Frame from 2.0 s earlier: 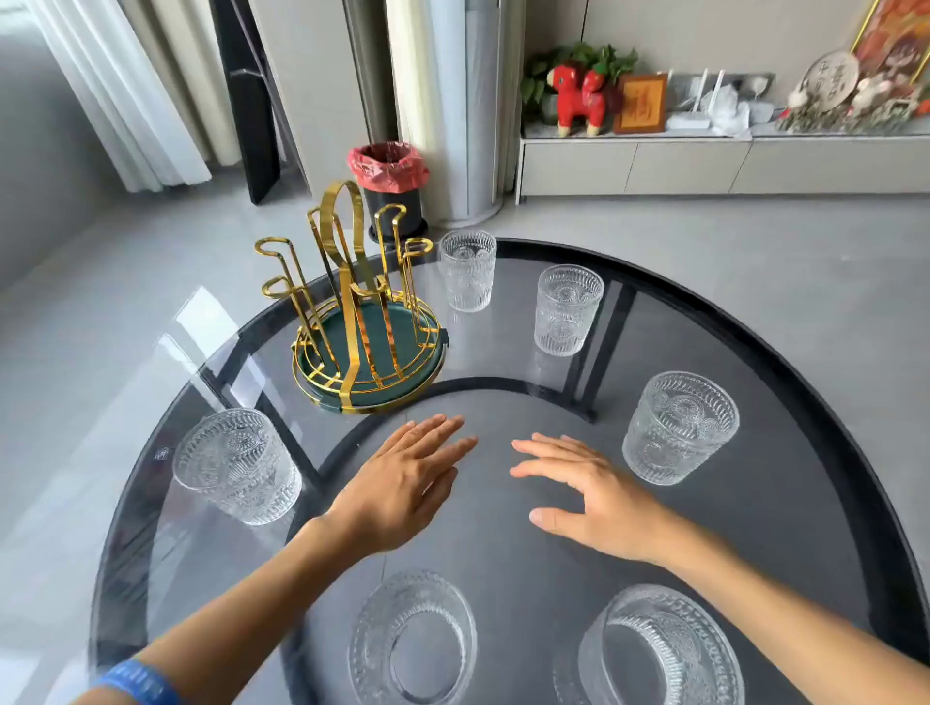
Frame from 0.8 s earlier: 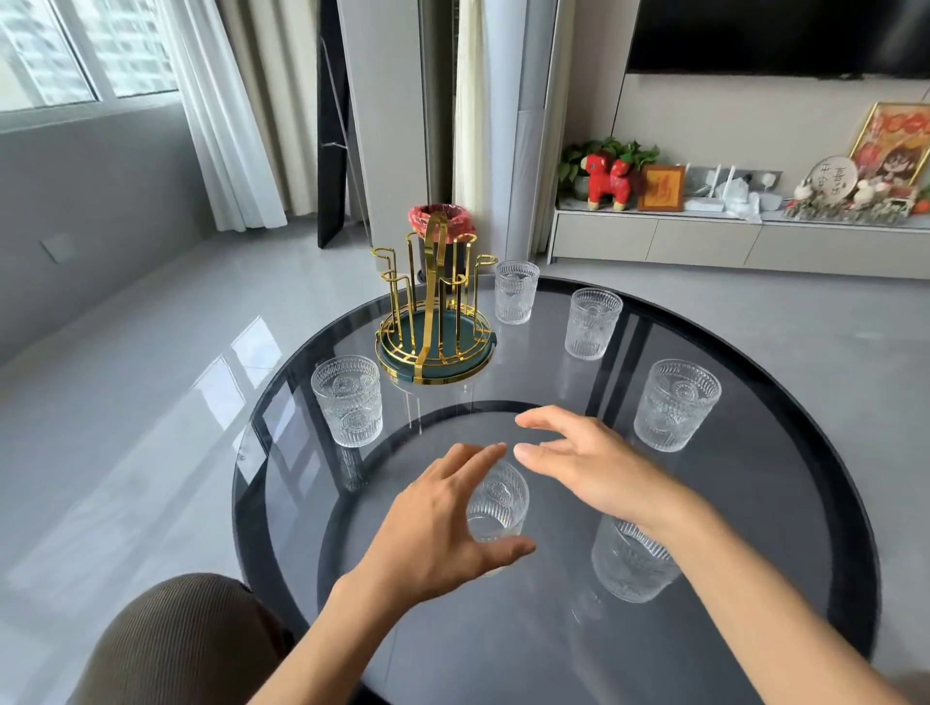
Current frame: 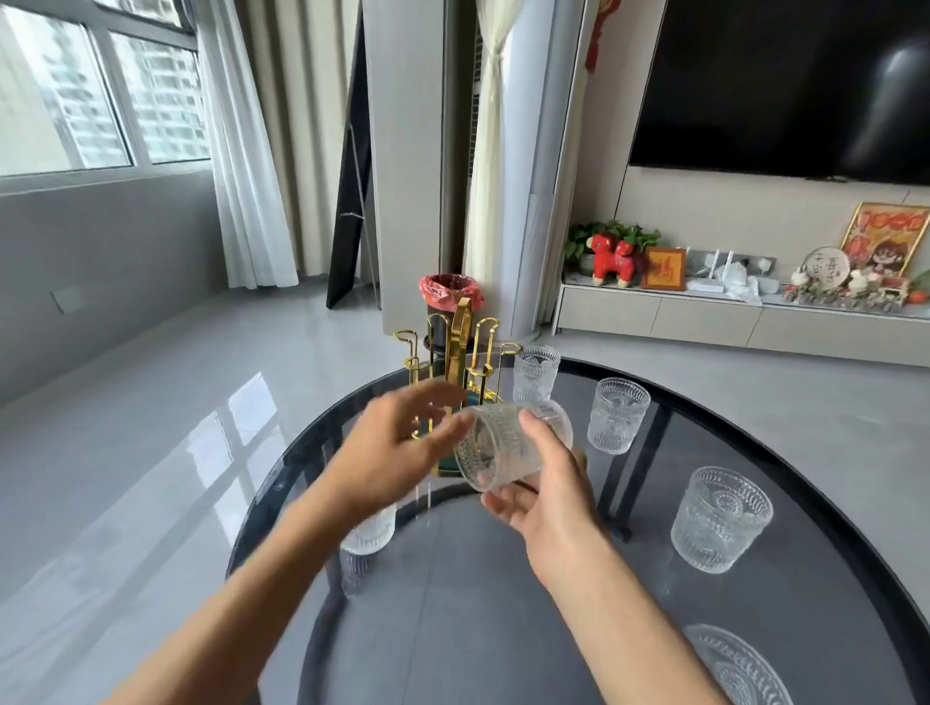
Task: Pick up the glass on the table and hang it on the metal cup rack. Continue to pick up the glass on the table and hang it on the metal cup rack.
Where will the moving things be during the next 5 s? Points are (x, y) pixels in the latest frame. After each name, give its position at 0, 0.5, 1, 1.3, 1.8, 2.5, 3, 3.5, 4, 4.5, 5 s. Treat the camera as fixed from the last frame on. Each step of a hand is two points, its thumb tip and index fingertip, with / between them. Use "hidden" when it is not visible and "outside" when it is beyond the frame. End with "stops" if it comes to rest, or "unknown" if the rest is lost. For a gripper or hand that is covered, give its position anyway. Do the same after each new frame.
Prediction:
clear ribbed glass: (511, 443) (478, 362) (476, 398) stops
clear ribbed glass: (369, 523) (369, 523) (369, 523) (369, 523) (369, 523) (543, 414) (552, 329) (520, 365) (515, 373) stops
clear ribbed glass: (731, 674) (731, 674) (731, 674) (731, 674) (731, 674) (731, 674) (731, 674) (731, 674) (731, 674) (731, 674) (694, 681)
left hand: (474, 418)/(474, 398) (424, 346)/(461, 305) (436, 358)/(463, 303) (437, 391)/(437, 339) (409, 514)/(380, 443) (468, 401)/(463, 378) (466, 320)/(473, 302) (463, 315)/(466, 296) (465, 313)/(466, 299) (644, 562)/(635, 527) outside/(689, 598)
right hand: (514, 412)/(522, 429) (458, 384)/(483, 334) (459, 409)/(483, 366) (472, 437)/(498, 376) (441, 504)/(462, 475) (572, 340)/(559, 370) (525, 302)/(558, 280) (495, 352)/(503, 335) (521, 389)/(514, 330) (642, 571)/(621, 555) (721, 654)/(733, 685)

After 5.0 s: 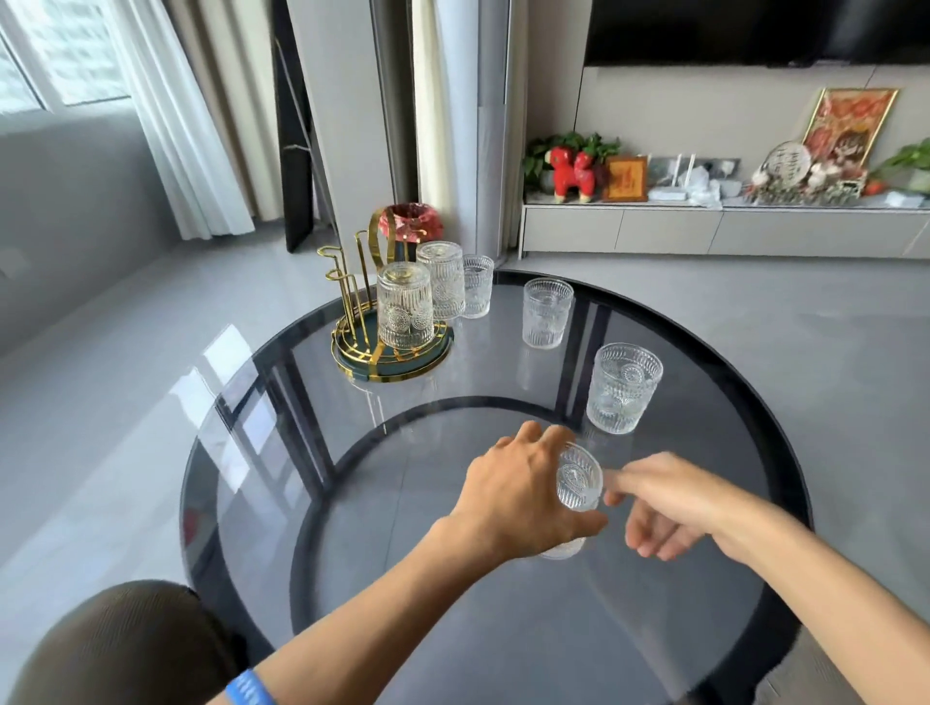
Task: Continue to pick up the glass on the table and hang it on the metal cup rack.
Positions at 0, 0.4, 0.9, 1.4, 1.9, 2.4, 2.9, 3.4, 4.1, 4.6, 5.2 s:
clear ribbed glass: (568, 497) (462, 376) (322, 297) (314, 247) (338, 291) (343, 297) (342, 305) stops
clear ribbed glass: (622, 388) (622, 388) (622, 388) (622, 388) (622, 388) (622, 388) (622, 388) (619, 385) (404, 333) (264, 199) (309, 227)
left hand: (609, 515)/(571, 439) (491, 413)/(435, 353) (368, 321)/(300, 256) (354, 275)/(297, 216) (369, 318)/(326, 264) (371, 325)/(328, 264) (455, 370)/(424, 283) (538, 410)/(527, 324) (381, 327)/(382, 325) (265, 177)/(222, 169) (326, 228)/(294, 189)
right hand: (598, 480)/(612, 505) (484, 355)/(484, 351) (372, 256)/(373, 228) (397, 251)/(361, 224) (395, 249)/(358, 227) (402, 264)/(354, 206) (486, 392)/(465, 338) (596, 393)/(644, 347) (407, 301)/(417, 319) (343, 215)/(348, 214) (392, 233)/(370, 226)

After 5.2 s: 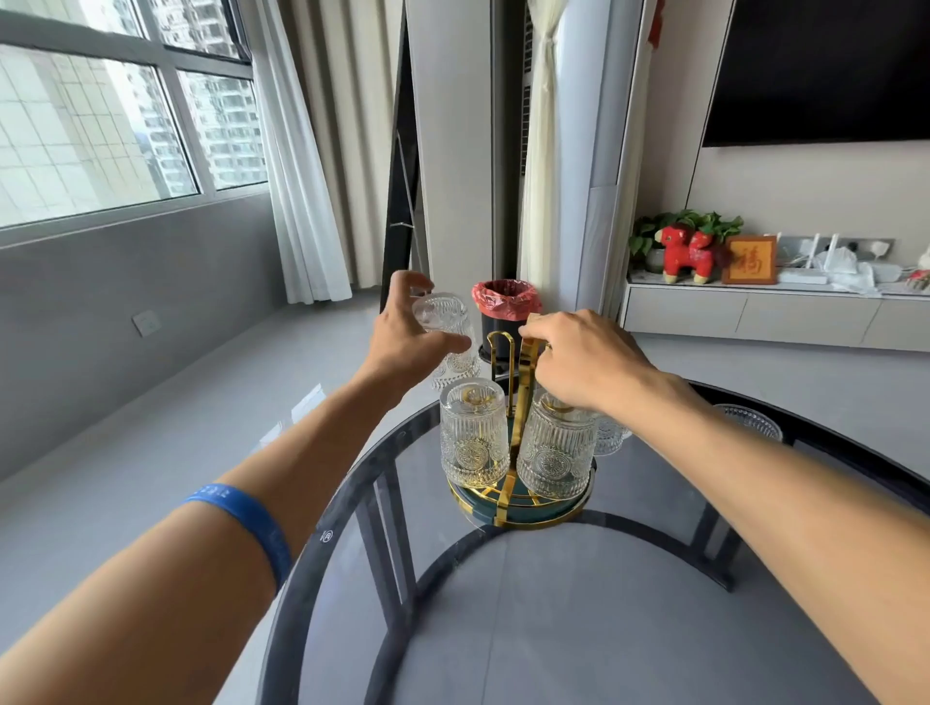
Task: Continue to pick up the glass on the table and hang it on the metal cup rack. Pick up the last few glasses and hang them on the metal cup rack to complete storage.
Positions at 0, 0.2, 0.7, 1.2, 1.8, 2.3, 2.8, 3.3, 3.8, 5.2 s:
clear ribbed glass: (446, 337) (450, 350) (451, 388) (454, 384) stops
clear ribbed glass: (745, 432) (745, 432) (745, 432) (745, 432) (745, 432) (759, 471) (764, 467) (717, 282) (575, 308) (569, 354)
left hand: (469, 342)/(436, 294) (460, 355)/(452, 320) (472, 360)/(481, 356) (514, 358)/(515, 329) (754, 528)/(727, 442) (803, 475)/(739, 405) (811, 515)/(745, 414) (561, 355)/(554, 339) (530, 351)/(543, 319) (545, 363)/(537, 322)
right hand: (557, 357)/(523, 341) (560, 358)/(517, 340) (559, 361)/(513, 331) (623, 388)/(584, 374) (825, 630)/(791, 585) (823, 570)/(816, 547) (794, 441)/(761, 464) (691, 260)/(742, 235) (554, 316)/(578, 271) (657, 403)/(582, 364)

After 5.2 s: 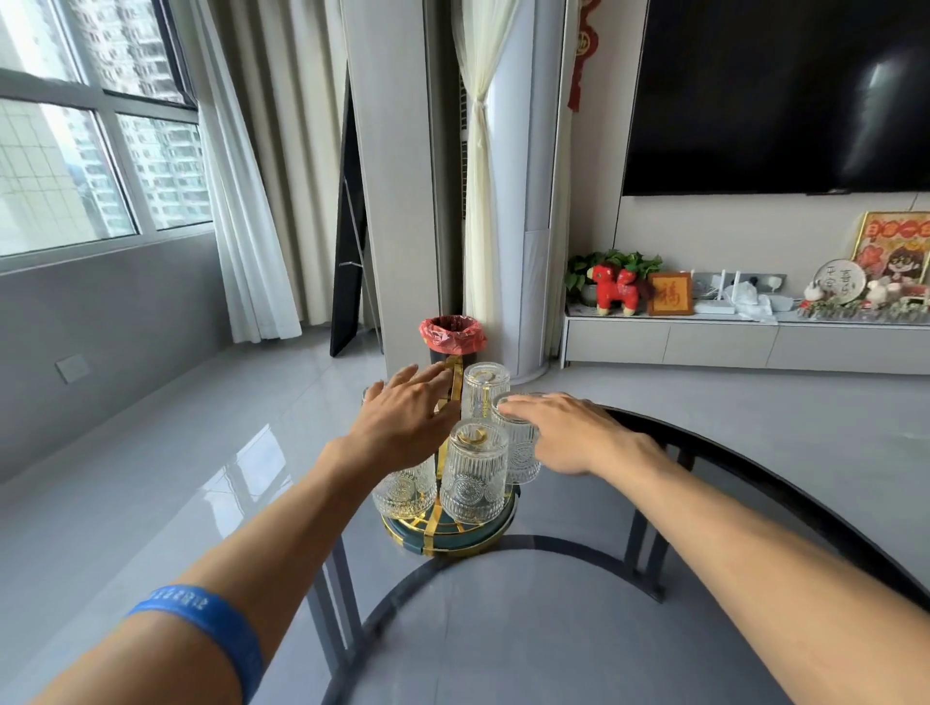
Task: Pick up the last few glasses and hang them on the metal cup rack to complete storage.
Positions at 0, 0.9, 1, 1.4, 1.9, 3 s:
clear ribbed glass: (549, 425) (549, 425) (548, 428) (591, 454) (555, 435) (417, 345)
left hand: (456, 399)/(452, 362) (606, 618)/(596, 548) (609, 615)/(598, 546) (597, 600)/(587, 547) (518, 444)/(546, 454) (439, 341)/(399, 312)
right hand: (555, 430)/(494, 397) (554, 450)/(544, 407) (550, 443)/(547, 423) (601, 459)/(608, 460) (594, 471)/(611, 476) (450, 378)/(441, 354)

